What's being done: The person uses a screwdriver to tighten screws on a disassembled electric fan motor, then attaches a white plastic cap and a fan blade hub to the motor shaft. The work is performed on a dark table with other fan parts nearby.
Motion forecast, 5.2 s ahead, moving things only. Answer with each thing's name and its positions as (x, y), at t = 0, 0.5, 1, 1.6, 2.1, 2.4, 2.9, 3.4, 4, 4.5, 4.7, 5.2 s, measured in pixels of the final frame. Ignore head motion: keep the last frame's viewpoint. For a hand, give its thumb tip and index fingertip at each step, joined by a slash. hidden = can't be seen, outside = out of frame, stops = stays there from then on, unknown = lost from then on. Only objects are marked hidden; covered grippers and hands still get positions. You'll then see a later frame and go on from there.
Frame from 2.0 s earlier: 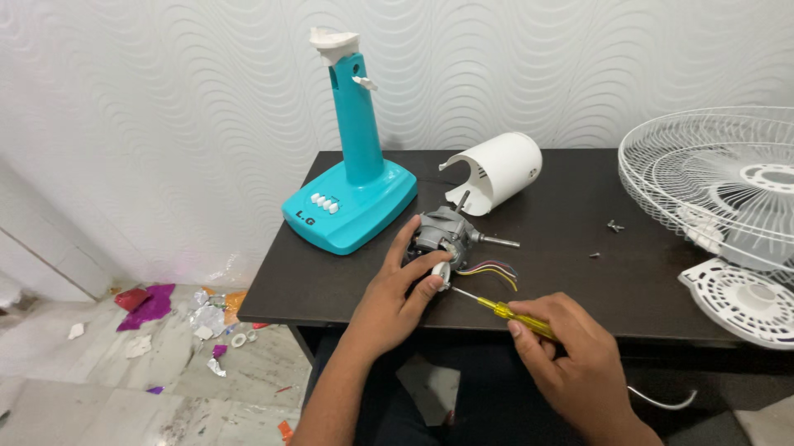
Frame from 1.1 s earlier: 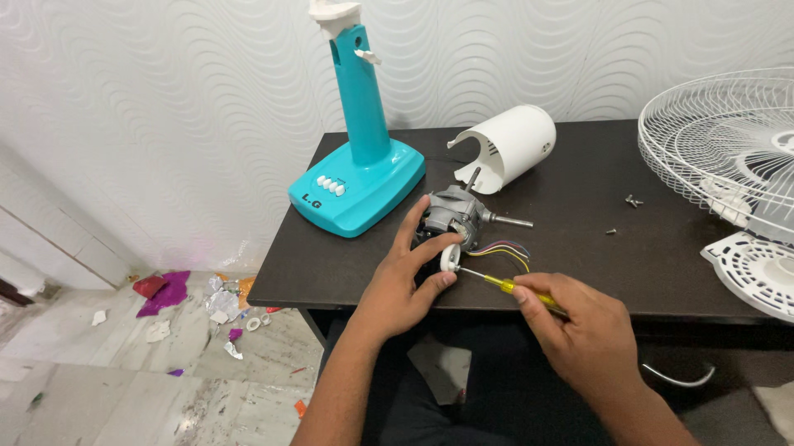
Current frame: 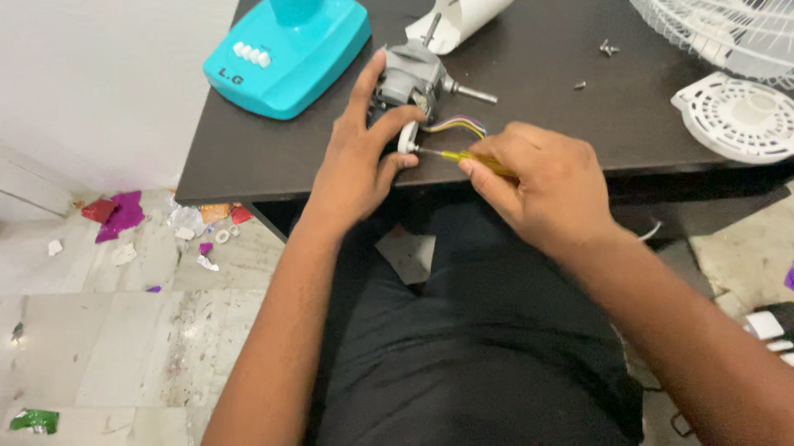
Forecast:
yellow-handled screwdriver: (471, 160) (471, 159) (453, 157) (461, 163) (459, 157) (456, 152) (459, 148) (458, 153) (456, 151) (451, 158) (445, 159) (478, 145)
grey metal fan motor: (411, 82) (404, 87) (398, 85) (396, 86) stops
left hand: (416, 167)/(419, 121) (412, 169)/(411, 121) (414, 165)/(408, 116) (411, 166)/(406, 118) (413, 163)/(403, 115) (413, 163)/(404, 114) (414, 159)/(400, 111) stops
right hand: (465, 163)/(477, 152) (472, 173)/(473, 154) (461, 178)/(459, 155) (460, 174)/(467, 161) (458, 169)/(469, 157) (459, 144)/(463, 149) (464, 156)/(467, 144) (463, 154)/(466, 152) (454, 166)/(453, 145) (445, 167)/(449, 156) (444, 170)/(441, 154) (486, 148)/(468, 142)

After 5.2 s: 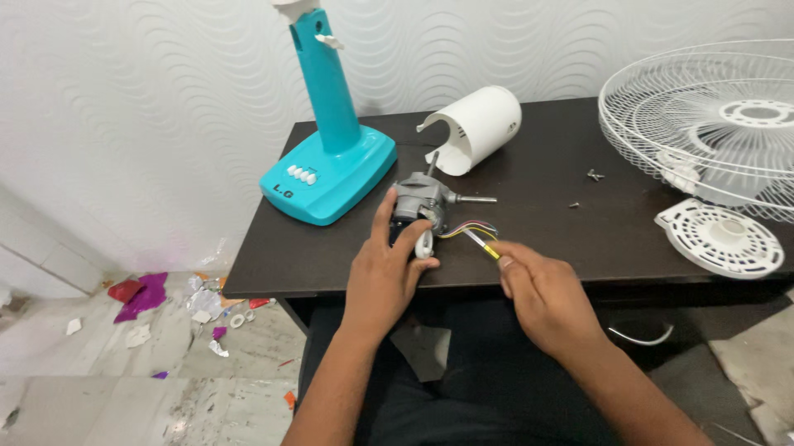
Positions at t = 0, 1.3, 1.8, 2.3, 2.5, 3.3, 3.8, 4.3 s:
yellow-handled screwdriver: (495, 255) (568, 222) stops
grey metal fan motor: (421, 204) (418, 208) (413, 207) (413, 212) (410, 212) (417, 219) (428, 221) (428, 220)
round white perforated motor cover: (723, 238) (723, 238) (723, 238) (723, 238) (723, 238) (708, 242) stops
left hand: (438, 261)/(425, 223) (440, 260)/(423, 226) (438, 260)/(419, 229) (430, 259)/(413, 231) (423, 259)/(407, 229) (425, 235)/(373, 200) (448, 240)/(389, 192) (446, 237)/(386, 188)
right hand: (501, 257)/(485, 249) (678, 234)/(679, 228) (579, 255)/(584, 235) (690, 248)/(725, 240) (688, 257)/(710, 248) (680, 261)/(749, 237) stops

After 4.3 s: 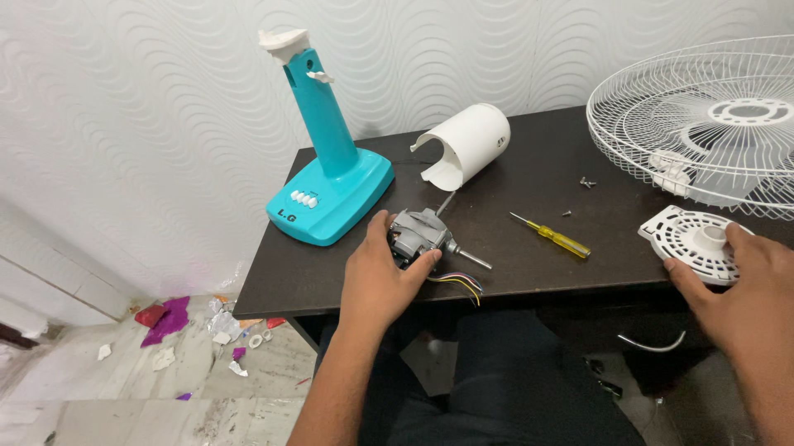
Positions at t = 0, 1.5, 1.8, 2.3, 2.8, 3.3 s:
grey metal fan motor: (418, 238) (409, 251) (395, 246) (391, 249) (377, 255) (373, 276)
round white perforated motor cover: (700, 245) (681, 258) (676, 256) (629, 229) (367, 183) (355, 236)
left hand: (436, 254)/(377, 209) (423, 280)/(381, 213) (412, 272)/(374, 224) (413, 272)/(363, 229) (410, 273)/(349, 241) (398, 283)/(350, 236)
right hand: (676, 268)/(743, 241) (652, 280)/(717, 250) (657, 278)/(719, 248) (607, 248)/(675, 216) (368, 229)/(410, 150) (410, 269)/(382, 205)

